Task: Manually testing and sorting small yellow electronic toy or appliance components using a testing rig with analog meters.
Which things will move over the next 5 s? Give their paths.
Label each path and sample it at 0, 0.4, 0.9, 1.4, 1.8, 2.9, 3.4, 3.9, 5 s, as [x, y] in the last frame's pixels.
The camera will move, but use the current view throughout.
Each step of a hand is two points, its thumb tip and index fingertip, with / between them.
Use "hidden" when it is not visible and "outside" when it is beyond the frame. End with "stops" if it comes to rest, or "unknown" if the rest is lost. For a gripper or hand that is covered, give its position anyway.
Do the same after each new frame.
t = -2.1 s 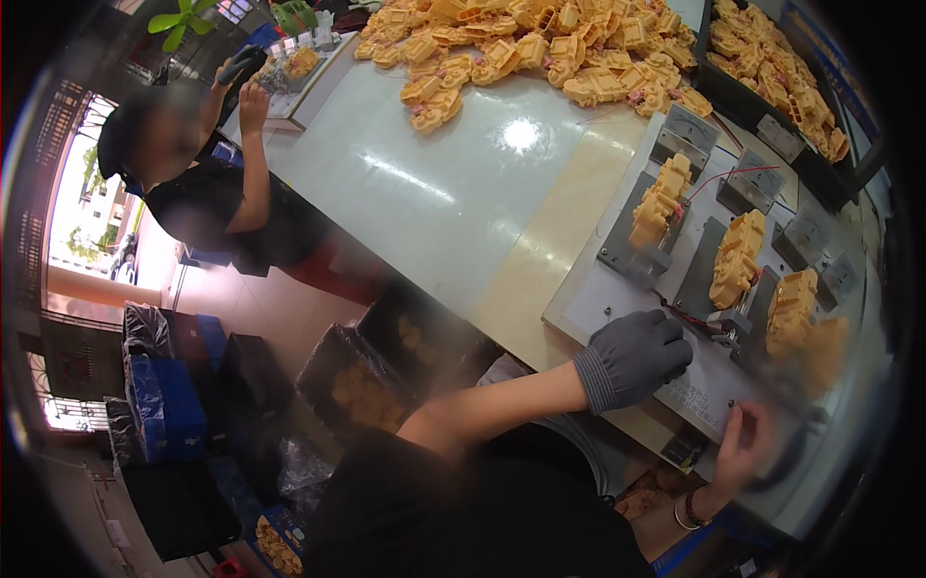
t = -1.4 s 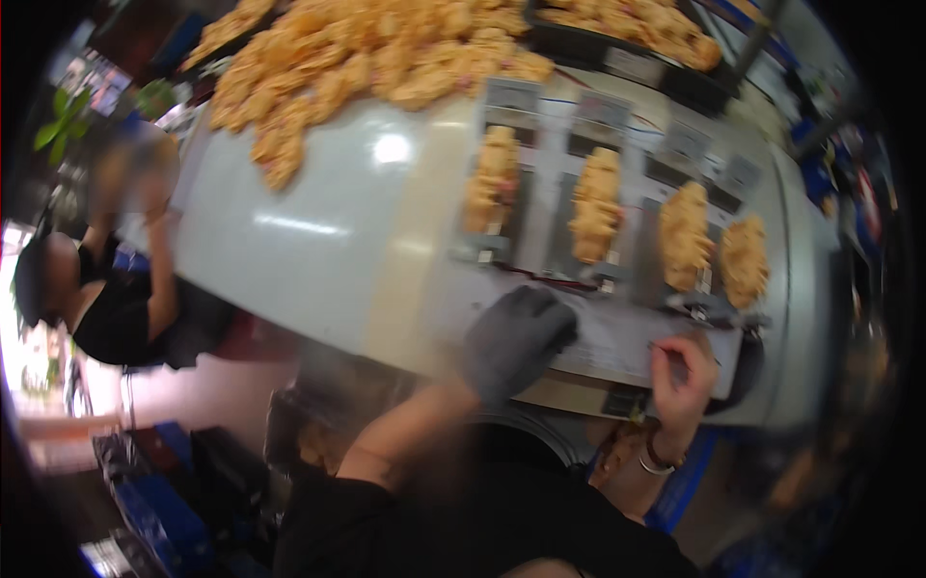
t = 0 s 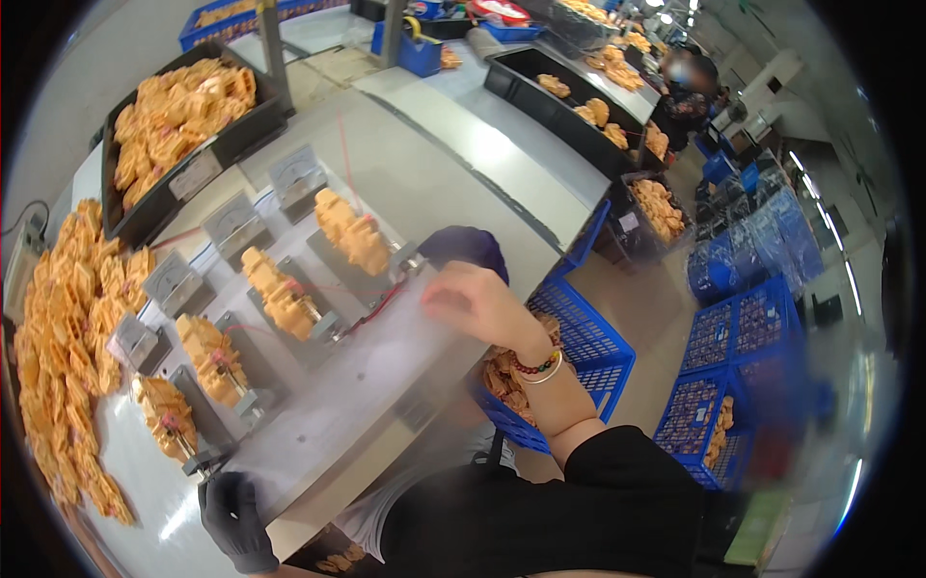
left hand: [245, 488]/[237, 483] [245, 493]/[240, 484] [248, 490]/[242, 481] [254, 487]/[245, 475] [253, 483]/[243, 477] [307, 435]/[299, 442] [246, 480]/[248, 496] [246, 469]/[250, 495] [246, 484]/[238, 484]
right hand: [430, 312]/[431, 301] [467, 278]/[483, 238] [468, 272]/[470, 261] [478, 261]/[480, 244] [491, 264]/[503, 239] [364, 365]/[362, 364] [367, 366]/[369, 362] stops

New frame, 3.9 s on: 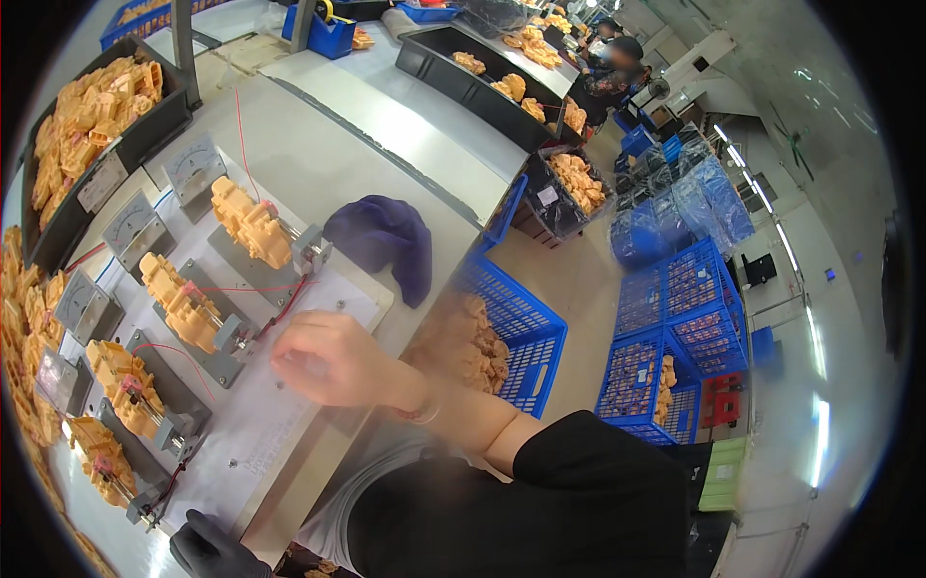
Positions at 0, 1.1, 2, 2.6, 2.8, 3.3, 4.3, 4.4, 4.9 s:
left hand: [189, 504]/[203, 530] [195, 518]/[189, 520] [228, 477]/[217, 470] [230, 467]/[231, 474] [235, 472]/[230, 468] [228, 466]/[224, 470] [224, 461]/[215, 464] [224, 463]/[219, 469] [231, 467]/[226, 470]
right hand: [282, 367]/[284, 362] [282, 367]/[284, 362] [279, 368]/[283, 361] [281, 368]/[285, 363] [282, 368]/[286, 363] [283, 368]/[285, 363] [287, 381]/[283, 369] [287, 384]/[284, 374] [281, 389]/[287, 383]

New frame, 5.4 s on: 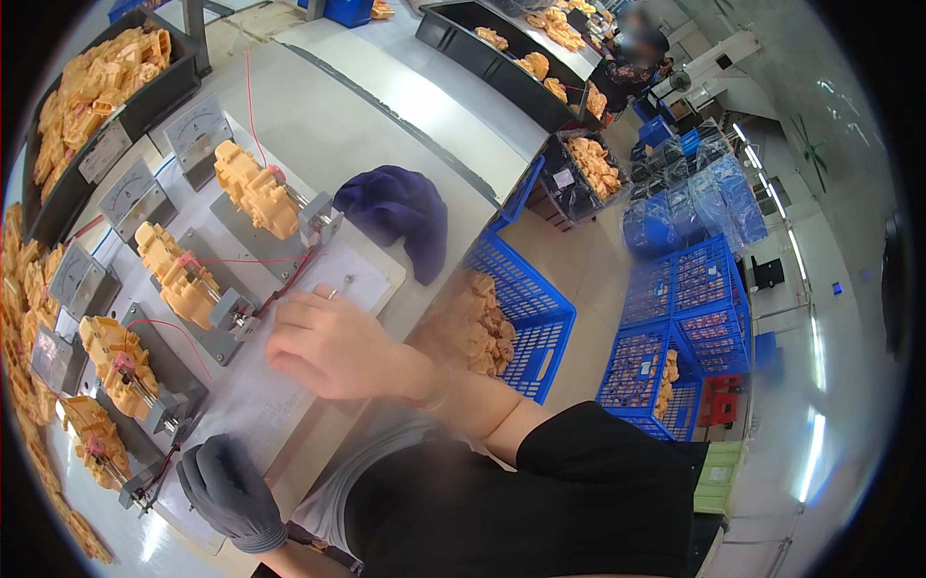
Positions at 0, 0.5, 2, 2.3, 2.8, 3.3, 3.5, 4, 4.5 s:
yellow plastic gearbox: [119, 366] [119, 366] [107, 329] [151, 574] hidden hidden hidden hidden hidden
left hand: [225, 446]/[221, 449] [226, 446]/[221, 449] [157, 366]/[137, 320] unknown
right hand: [280, 368]/[286, 361] [288, 369]/[296, 366] [224, 465]/[175, 408] [228, 438]/[188, 364] [343, 283]/[334, 261] [372, 235]/[375, 233] [370, 238]/[376, 240] [377, 227]/[380, 225] [391, 204]/[390, 197]

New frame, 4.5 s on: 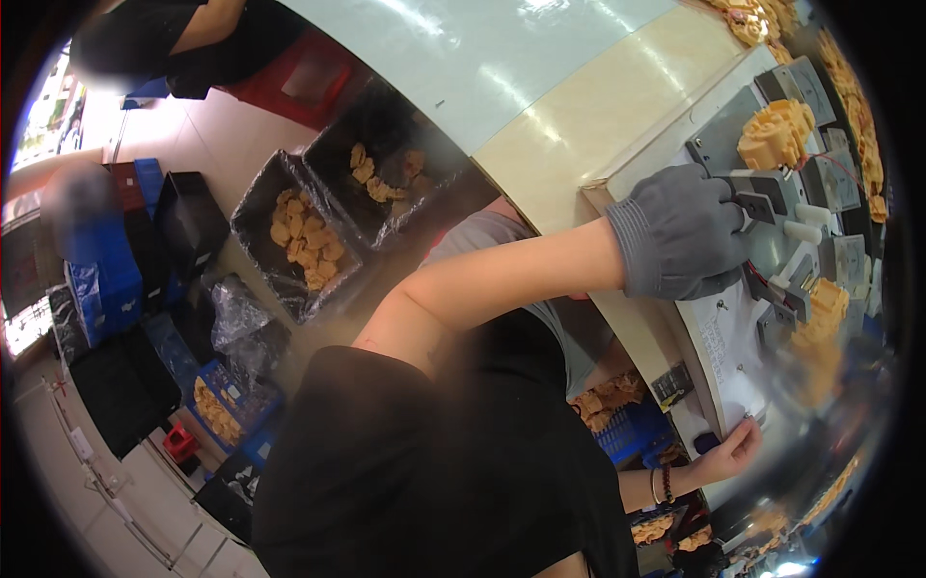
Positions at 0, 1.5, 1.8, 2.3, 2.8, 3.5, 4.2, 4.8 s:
yellow plastic gearbox: [817, 368] [827, 374] [849, 358] hidden hidden hidden hidden hidden
left hand: [724, 272]/[718, 245] [800, 400]/[822, 394] [827, 403]/[833, 371] unknown
right hand: [748, 424]/[749, 420] [754, 409]/[781, 422] [733, 415]/[764, 424] [737, 403]/[762, 406] [728, 371]/[733, 374] unknown

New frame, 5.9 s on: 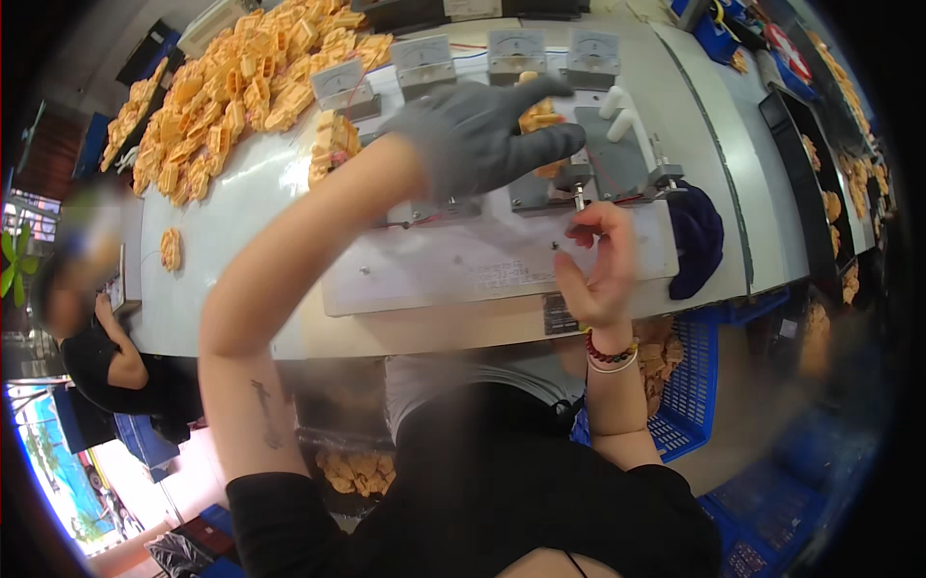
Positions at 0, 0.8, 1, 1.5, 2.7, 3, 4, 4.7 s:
yellow plastic gearbox: [333, 147] [333, 147] [333, 147] [333, 147] [333, 147] [333, 147] [342, 140] outside
left hand: [557, 147]/[535, 109] [368, 212]/[358, 213] [392, 270]/[382, 270] [384, 264]/[372, 286] [374, 270]/[365, 265] [375, 268]/[365, 263] [360, 160]/[358, 149] outside
right hand: [561, 253]/[578, 213] [559, 258]/[595, 182] [567, 257]/[606, 181] [581, 249]/[634, 181] [575, 254]/[633, 189] [575, 252]/[639, 187] [366, 303]/[345, 232] [358, 323]/[333, 258]

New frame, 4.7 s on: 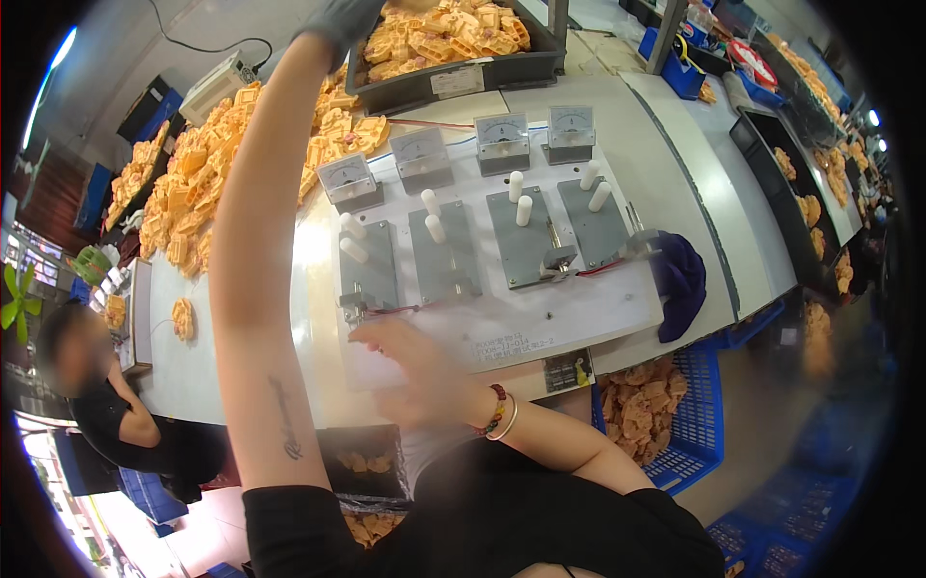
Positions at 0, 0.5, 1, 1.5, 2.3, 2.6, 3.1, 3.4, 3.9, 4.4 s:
yellow plastic gearbox: hidden [279, 174] [282, 261] [307, 255] [359, 257] stops
yellow plastic gearbox: hidden hidden hidden hidden [282, 215] [301, 233] [403, 171] [442, 196] [441, 229] [441, 229]
yellow plastic gearbox: hidden hidden hidden hidden hidden hidden hidden [298, 214] [298, 214] [318, 190]
left hand: outside [323, 178]/[295, 157] [240, 251]/[279, 240] [272, 244]/[299, 231] [310, 238]/[298, 205] [316, 249]/[294, 231] [371, 179]/[403, 143] [447, 276]/[498, 241] [308, 185]/[279, 163] [324, 215]/[311, 169]
right hand: [379, 392]/[354, 335] [380, 386]/[359, 313] [387, 390]/[364, 330] [387, 390]/[364, 330] [443, 358]/[442, 295] [462, 333]/[462, 275] [482, 351]/[463, 312] [483, 353]/[462, 313] [523, 357]/[521, 308] [566, 305]/[578, 257]

